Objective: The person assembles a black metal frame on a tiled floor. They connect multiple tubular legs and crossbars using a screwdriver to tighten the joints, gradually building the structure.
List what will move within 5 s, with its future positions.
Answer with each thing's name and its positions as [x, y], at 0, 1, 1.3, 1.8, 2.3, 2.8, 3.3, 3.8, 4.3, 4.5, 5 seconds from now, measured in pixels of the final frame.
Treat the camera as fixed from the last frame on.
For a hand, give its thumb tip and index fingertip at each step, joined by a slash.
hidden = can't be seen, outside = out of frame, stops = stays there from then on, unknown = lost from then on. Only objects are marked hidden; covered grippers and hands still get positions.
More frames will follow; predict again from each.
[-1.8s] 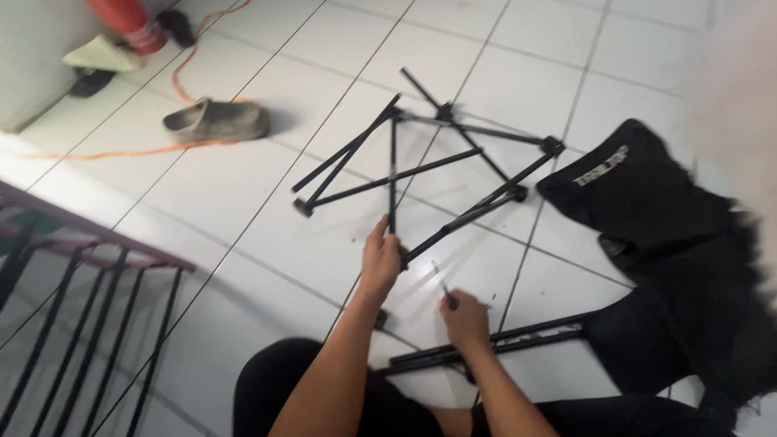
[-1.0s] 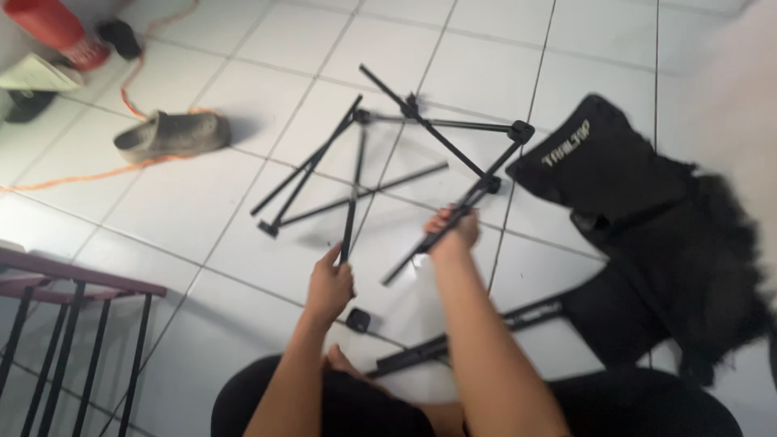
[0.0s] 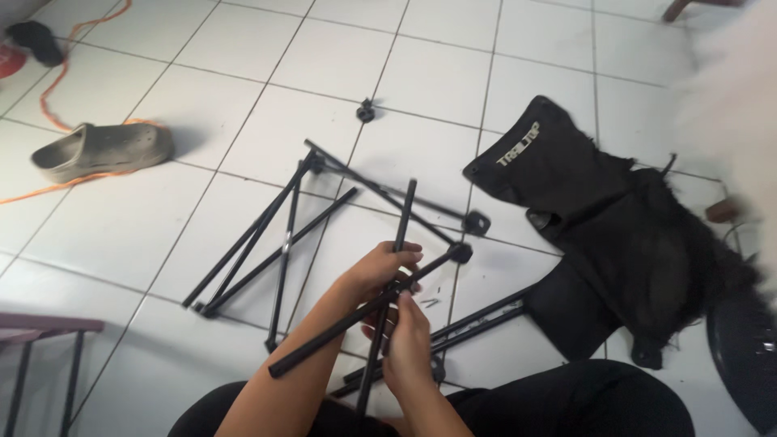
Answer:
black folding tube frame: [289, 238] [289, 238] [289, 238] [289, 238] [289, 238] [289, 238] [305, 229] [324, 226] [261, 187] [220, 209] [256, 215]
crossed pair of black tubes: [391, 291] [355, 234] [348, 244] [366, 247] [387, 259] [443, 252] [458, 243] [491, 216] [470, 204] [446, 214] [387, 211]
small black screwdriver: [402, 295] [399, 245] [389, 242] [389, 248] [411, 235] [464, 232] [471, 220] hidden hidden hidden hidden
left hand: [416, 243]/[417, 245] [343, 202]/[336, 181] [332, 198]/[315, 183] [358, 253]/[376, 219] [354, 278]/[371, 250] [319, 309]/[291, 295] [282, 296]/[282, 295] [287, 297]/[294, 299] [297, 274]/[302, 264] [303, 276]/[301, 262] [325, 299]/[322, 290]
right hand: [418, 294]/[394, 296] [378, 266]/[375, 238] [371, 259]/[359, 238] [362, 259]/[356, 216] [393, 247]/[385, 239] [445, 237]/[441, 230] [455, 221]/[452, 225] [497, 192]/[497, 174] [478, 166]/[467, 171] [451, 178]/[438, 182] [368, 172]/[362, 131]

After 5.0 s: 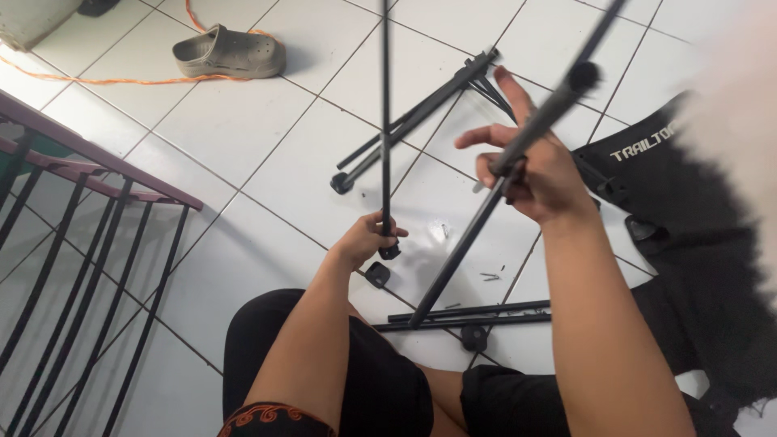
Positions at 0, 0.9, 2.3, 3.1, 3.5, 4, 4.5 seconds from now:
black folding tube frame: [387, 136] [364, 151] [337, 123] [318, 105] [309, 105] [313, 107] [302, 108]
crossed pair of black tubes: [510, 168] [438, 221] [509, 149] [486, 85] [481, 79] [479, 73] [470, 70]
small black screwdriver: hidden [438, 192] [533, 116] [459, 214] [449, 228] [423, 225] [419, 223]
small silver screw: [443, 231] [443, 231] [443, 231] [443, 231] [443, 229] [392, 202] [394, 203]
left hand: [393, 242]/[393, 233] [398, 237]/[390, 228] [395, 188]/[381, 170] [392, 175]/[372, 144] stops
right hand: [507, 120]/[505, 76] [402, 203]/[404, 181] [514, 116]/[496, 125] [447, 212]/[453, 211] [442, 230]/[444, 226] [392, 207]/[397, 200] [394, 207]/[400, 200]

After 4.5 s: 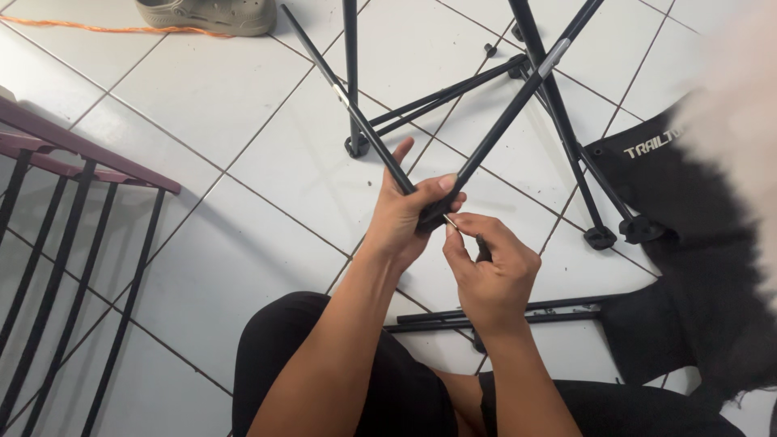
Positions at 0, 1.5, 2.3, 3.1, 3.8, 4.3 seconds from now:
black folding tube frame: [347, 102] [369, 88] [372, 90] [368, 77] [366, 88] [358, 93]
crossed pair of black tubes: [545, 67] [588, 108] [611, 81] [582, 45] [568, 48] [557, 50]
small black screwdriver: [482, 248] [559, 220] [545, 260] [525, 219] [545, 244] [538, 233]
small silver screw: [450, 221] [478, 245] [488, 249] [496, 229] [502, 213] [499, 213]
left hand: [445, 183]/[408, 145] [481, 209]/[461, 189] [487, 211]/[468, 192] [492, 175]/[468, 164] [493, 173]/[470, 168] [490, 177]/[468, 171]
right hand: [450, 226]/[459, 219] [519, 207]/[518, 195] [499, 254]/[509, 241] [505, 213]/[497, 234] [542, 257]/[552, 248] [547, 248]/[551, 235]

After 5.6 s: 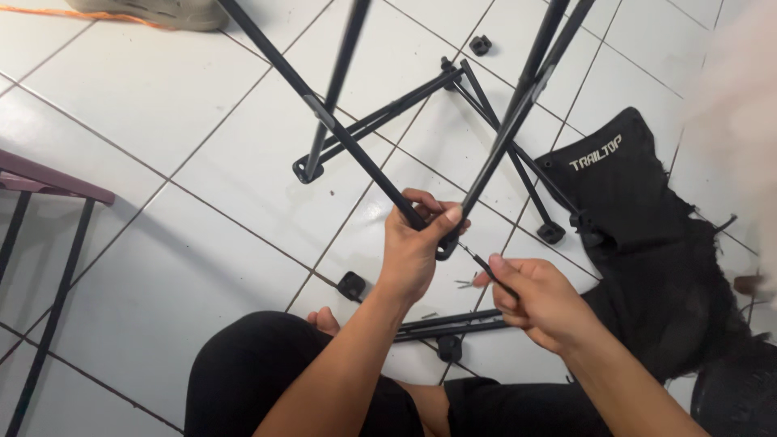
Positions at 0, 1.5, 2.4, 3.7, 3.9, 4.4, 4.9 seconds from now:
black folding tube frame: [325, 117] [308, 127] [302, 139] [366, 105] [376, 105] [344, 121] [343, 116]
crossed pair of black tubes: [529, 92] [505, 90] [491, 77] [554, 110] [546, 112] [542, 127] [541, 125]
small black screwdriver: [490, 272] [477, 252] [484, 258] [537, 166] [531, 167] [529, 173] [523, 177]
left hand: [453, 213]/[435, 207] [442, 211]/[425, 208] [432, 207]/[418, 201] [460, 212]/[447, 220] [462, 215]/[446, 220] [406, 188]/[426, 221] [413, 191]/[428, 220]
right hand: [485, 263]/[477, 277] [482, 266]/[492, 259] [473, 258]/[479, 257] [521, 144]/[502, 180] [510, 150]/[494, 180] [509, 151]/[489, 187] [504, 156]/[487, 190]

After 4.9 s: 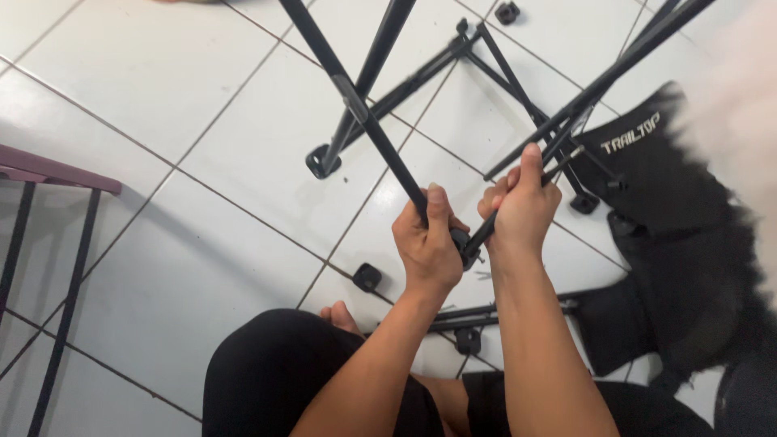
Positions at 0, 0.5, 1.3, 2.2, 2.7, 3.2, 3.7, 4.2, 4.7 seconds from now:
black folding tube frame: [356, 102] [388, 100] [377, 91] [378, 85] [370, 86] [368, 84] [375, 83] [391, 82] [412, 93]
crossed pair of black tubes: [580, 109] [574, 124] [568, 154] [545, 137] [543, 131] [541, 133] [535, 121] [533, 136] [551, 137]
small black screwdriver: [556, 169] [550, 173] [542, 211] [516, 289] [506, 282] [502, 278] [507, 275] [507, 277] [497, 192]
left hand: [434, 186]/[450, 216] [457, 195]/[459, 212] [446, 186]/[450, 215] [439, 179]/[444, 217] [435, 179]/[443, 215] [435, 180]/[445, 218] [442, 185]/[451, 211] [447, 191]/[452, 221] [448, 201]/[457, 225]
right hand: [535, 144]/[515, 182] [527, 154]/[511, 185] [537, 190]/[503, 190] [505, 296]/[487, 286] [499, 288]/[478, 281] [505, 289]/[479, 286] [499, 282]/[501, 273] [500, 289]/[520, 293] [500, 187]/[477, 184]

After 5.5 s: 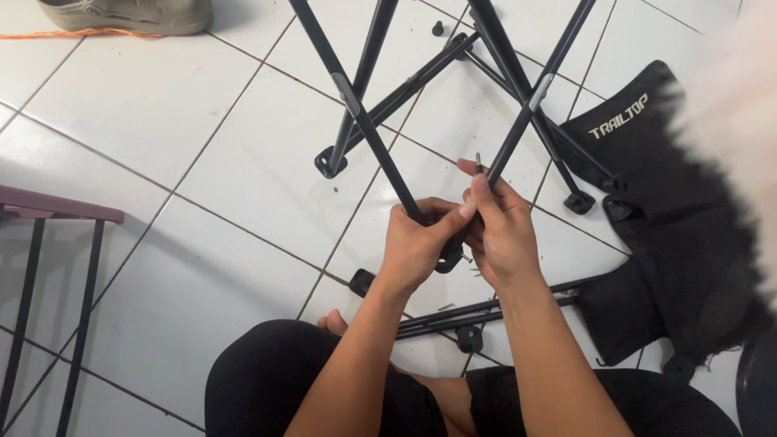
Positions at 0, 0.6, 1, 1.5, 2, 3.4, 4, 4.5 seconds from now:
black folding tube frame: [351, 100] [351, 98] [346, 108] [345, 106] [351, 111] [340, 111] stops
crossed pair of black tubes: [534, 101] [524, 88] [516, 86] [512, 87] [508, 91] [490, 79] [493, 78] [497, 77]
small black screwdriver: [480, 172] [530, 260] [520, 279] [523, 275] [502, 268] [499, 254] [504, 252] [509, 254]
small silver screw: [467, 259] [472, 252] [470, 251] [472, 250] [472, 252] [472, 243] [475, 241] [479, 242]
right hand: [479, 177]/[458, 169] [517, 263]/[523, 253] [509, 284]/[512, 270] [509, 284]/[515, 268] [508, 274]/[508, 276] [514, 270]/[525, 260] [509, 264]/[533, 262] [520, 271]/[534, 262]

